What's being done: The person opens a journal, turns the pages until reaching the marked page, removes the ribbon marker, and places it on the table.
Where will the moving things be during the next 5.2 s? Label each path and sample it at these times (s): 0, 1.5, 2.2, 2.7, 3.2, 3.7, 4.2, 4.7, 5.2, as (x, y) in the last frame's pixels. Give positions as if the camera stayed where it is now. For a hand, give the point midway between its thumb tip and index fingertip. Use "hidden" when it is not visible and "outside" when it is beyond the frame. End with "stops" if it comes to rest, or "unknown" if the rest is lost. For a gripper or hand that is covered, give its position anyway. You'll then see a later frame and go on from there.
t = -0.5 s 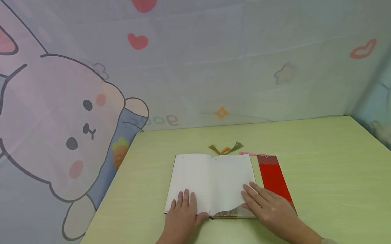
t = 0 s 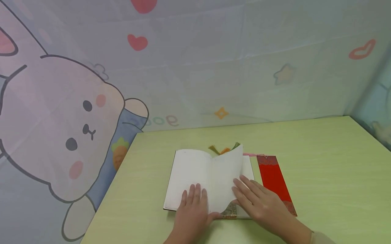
cream bookmark with olive tassel: (230, 210) (230, 210) (230, 210) (230, 210) (230, 210) (230, 210) (230, 210) (229, 183) (228, 183)
left hand: (209, 196) (202, 178) (199, 186) (197, 193) (194, 195) (194, 196) unknown
right hand: (230, 191) (237, 184) (240, 186) (239, 181) (237, 176) (235, 170) (235, 172) (232, 175) (232, 177)

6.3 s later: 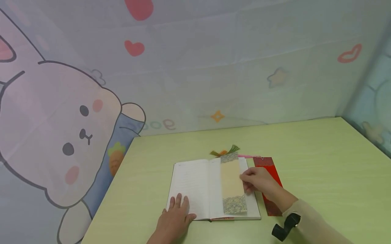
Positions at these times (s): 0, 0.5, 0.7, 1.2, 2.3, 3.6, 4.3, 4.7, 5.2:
cream bookmark with olive tassel: (232, 184) (244, 178) (250, 177) (265, 176) (292, 178) (299, 177) stops
right hand: (236, 173) (247, 168) (253, 169) (265, 168) (290, 172) (301, 172) (281, 176) (264, 184) (248, 193)

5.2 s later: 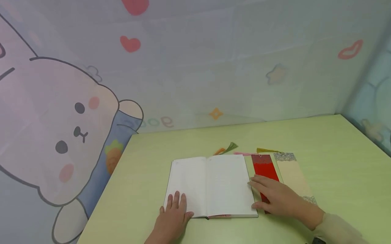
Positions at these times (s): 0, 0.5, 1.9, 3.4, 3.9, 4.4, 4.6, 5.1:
left hand: (187, 199) (188, 199) (187, 194) (208, 185) (196, 185) (191, 191) (192, 193) (194, 196)
right hand: (245, 191) (242, 190) (231, 183) (232, 179) (235, 190) (240, 198) stops

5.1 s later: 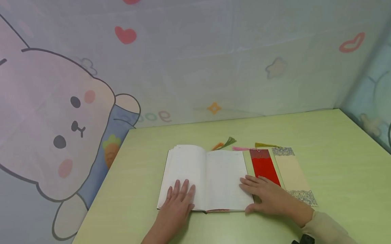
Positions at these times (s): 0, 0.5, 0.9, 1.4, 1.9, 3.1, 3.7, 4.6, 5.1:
left hand: (192, 190) (192, 191) (197, 193) (205, 196) (204, 193) (193, 184) (189, 186) (189, 195) (189, 196)
right hand: (238, 194) (237, 193) (236, 191) (230, 188) (229, 186) (234, 185) (232, 180) (228, 175) (226, 171)

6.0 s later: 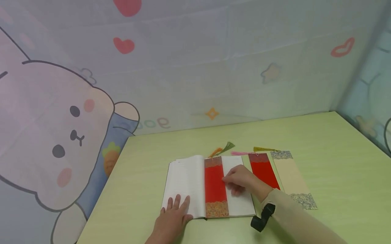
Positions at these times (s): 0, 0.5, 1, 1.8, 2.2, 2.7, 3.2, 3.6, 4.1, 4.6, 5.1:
red bookmark with orange tassel: (216, 186) (218, 186) (225, 183) (238, 172) (250, 168) (262, 166) (276, 165) (289, 167) (304, 171) (318, 176) (320, 179)
right hand: (221, 178) (221, 176) (228, 172) (241, 163) (252, 160) (265, 156) (278, 155) (289, 156) unknown

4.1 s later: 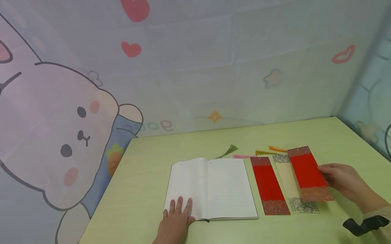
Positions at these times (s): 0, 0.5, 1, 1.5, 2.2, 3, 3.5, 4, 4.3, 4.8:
red bookmark with orange tassel: (306, 173) (319, 178) stops

